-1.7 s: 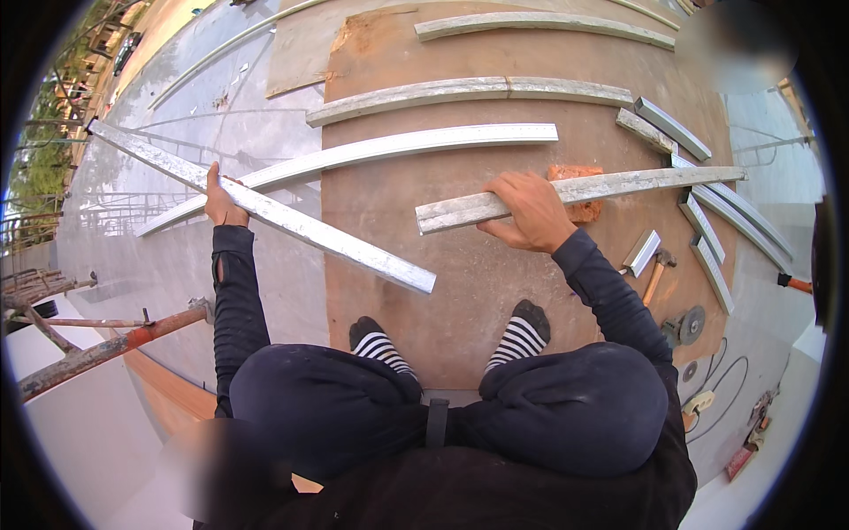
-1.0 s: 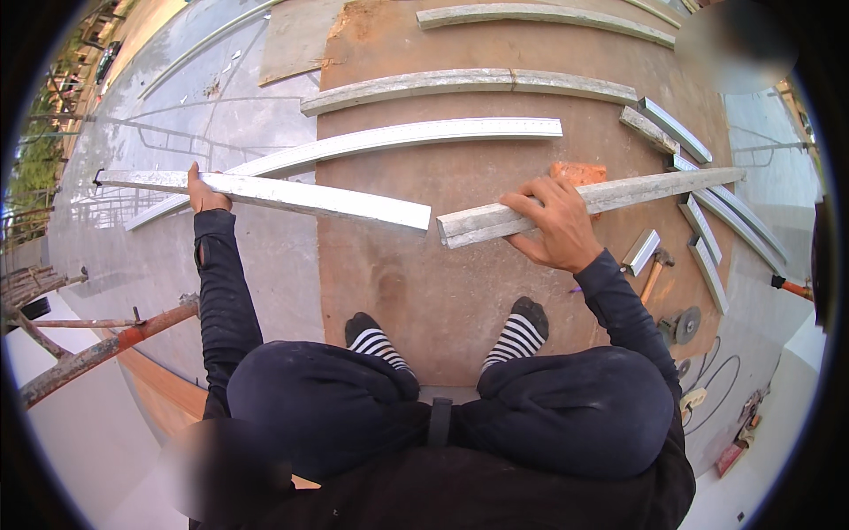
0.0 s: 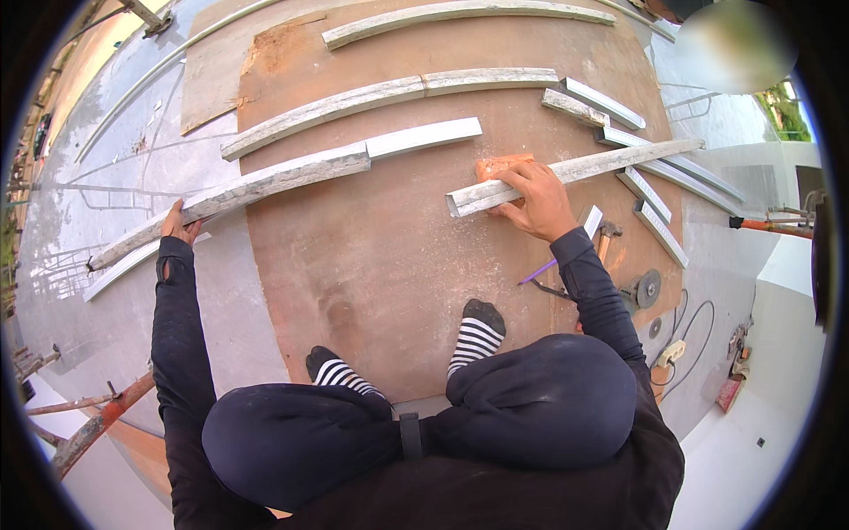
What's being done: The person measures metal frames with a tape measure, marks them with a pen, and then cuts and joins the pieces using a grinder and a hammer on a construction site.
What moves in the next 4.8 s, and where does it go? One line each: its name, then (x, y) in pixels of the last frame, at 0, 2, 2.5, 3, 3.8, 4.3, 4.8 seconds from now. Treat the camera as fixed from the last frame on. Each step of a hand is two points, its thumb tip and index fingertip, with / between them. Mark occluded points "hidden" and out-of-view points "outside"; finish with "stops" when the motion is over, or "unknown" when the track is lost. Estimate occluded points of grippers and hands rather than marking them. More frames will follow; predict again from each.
silver rectangular metal tube: (219, 200) (211, 182) stops
weathered gray metal tube: (590, 166) (431, 101) (402, 272) (394, 278) stops
wooden-handled claw hammer: (605, 242) (605, 242) (605, 242) (605, 242) (610, 214) (524, 199) (516, 204)
left hand: (176, 197)/(182, 207) (336, 293)/(329, 211) (311, 385)/(306, 372) (407, 277)/(399, 266) (419, 265)/(393, 279) stops

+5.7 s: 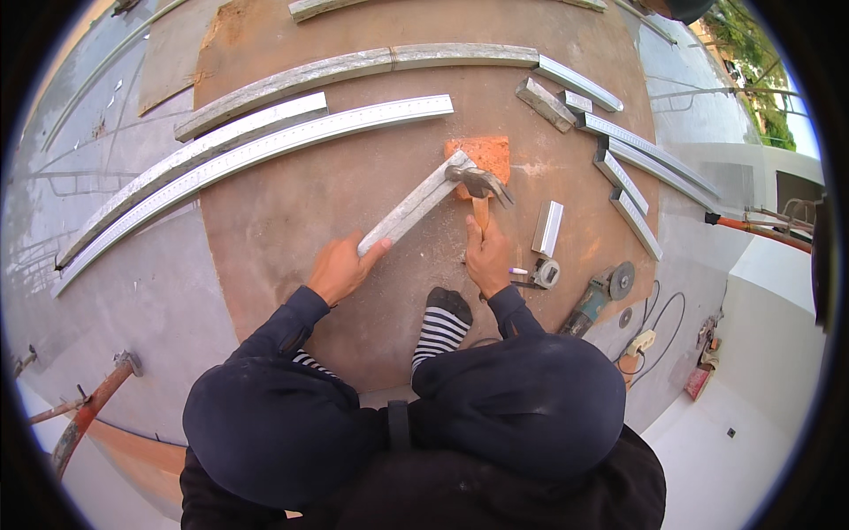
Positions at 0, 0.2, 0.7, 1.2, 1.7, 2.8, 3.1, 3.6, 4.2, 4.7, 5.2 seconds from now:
weathered gray metal tube: (352, 260) (350, 261) (369, 258) (366, 257) (363, 257) (370, 256) (376, 253) (369, 255) (370, 252) stops
wooden-handled claw hammer: (479, 200) (527, 197) (497, 193) (516, 183) (499, 186) (490, 187) (514, 192) (537, 183) (524, 178) (525, 174) (534, 190)
left hand: (385, 248)/(356, 258) (385, 257)/(356, 244) (386, 259)/(374, 238) (384, 257)/(373, 234) (386, 254)/(372, 233) (394, 257)/(379, 235) (393, 258)/(379, 235) (389, 253)/(377, 231) (391, 257)/(379, 232) (399, 251)/(382, 228) (397, 249)/(384, 227)
right hand: (474, 216)/(479, 229) (504, 212)/(504, 229) (495, 208)/(499, 221) (498, 200)/(497, 218) (485, 199)/(487, 216) (493, 199)/(494, 207) (492, 196)/(494, 216) (508, 198)/(506, 214) (507, 202)/(508, 210) (511, 193)/(511, 211) (515, 210)/(506, 223)

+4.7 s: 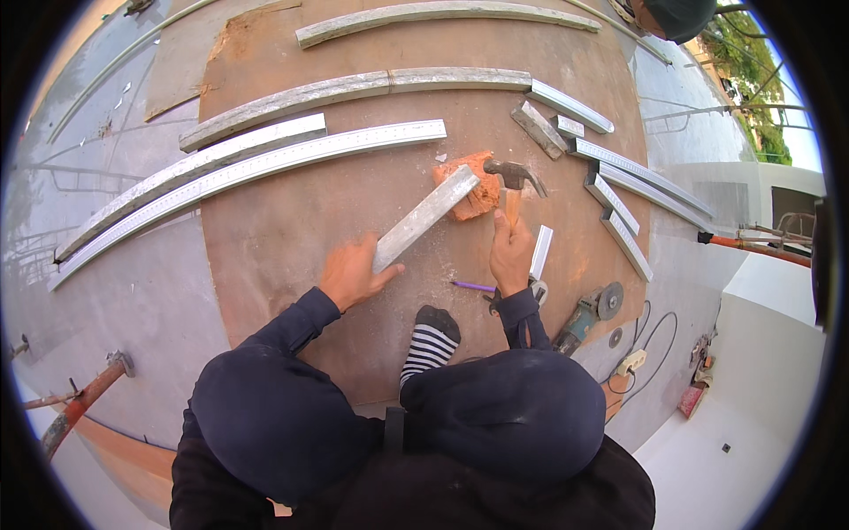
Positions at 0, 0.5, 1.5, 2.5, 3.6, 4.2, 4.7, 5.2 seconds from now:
weathered gray metal tube: (363, 268) (365, 269) (367, 273) (379, 266) (380, 267) (374, 265) (382, 265) (373, 258)
wooden-handled claw hammer: (512, 196) (521, 212) (498, 200) (555, 244) (534, 235) (519, 209) (481, 230) (529, 220)
left hand: (389, 269)/(373, 247) (386, 267)/(375, 246) (388, 268)/(381, 243) (417, 246)/(399, 254) (415, 243)/(396, 262) (412, 238)/(393, 250) (416, 242)/(394, 255) (419, 252)/(391, 232)
right hand: (498, 215)/(499, 232) (502, 232)/(493, 244) (483, 215)/(484, 225) (516, 246)/(515, 243) (516, 239)/(517, 244) (505, 227)/(506, 238) (483, 245)/(488, 252) (510, 235)/(506, 251)

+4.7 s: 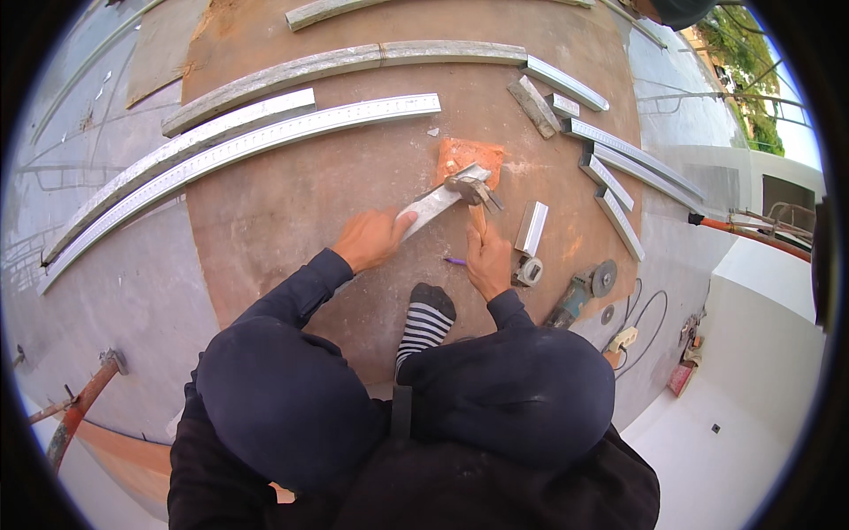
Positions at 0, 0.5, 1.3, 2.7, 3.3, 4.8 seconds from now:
weathered gray metal tube: (374, 244) (365, 237) (375, 237) (362, 249) (347, 247) (668, 46)
wooden-handled claw hammer: (475, 207) (524, 196) (519, 172) (469, 216) (493, 243) (508, 252)
left hand: (409, 219)/(385, 233) (412, 229)/(383, 210) (404, 238)/(389, 217) (403, 236)/(403, 225) (407, 234)/(398, 216) (212, 65)/(210, 52)
right hand: (477, 221)/(481, 228) (504, 212)/(500, 228) (499, 190)/(499, 202) (465, 237)/(471, 234) (484, 262)/(487, 263) unknown

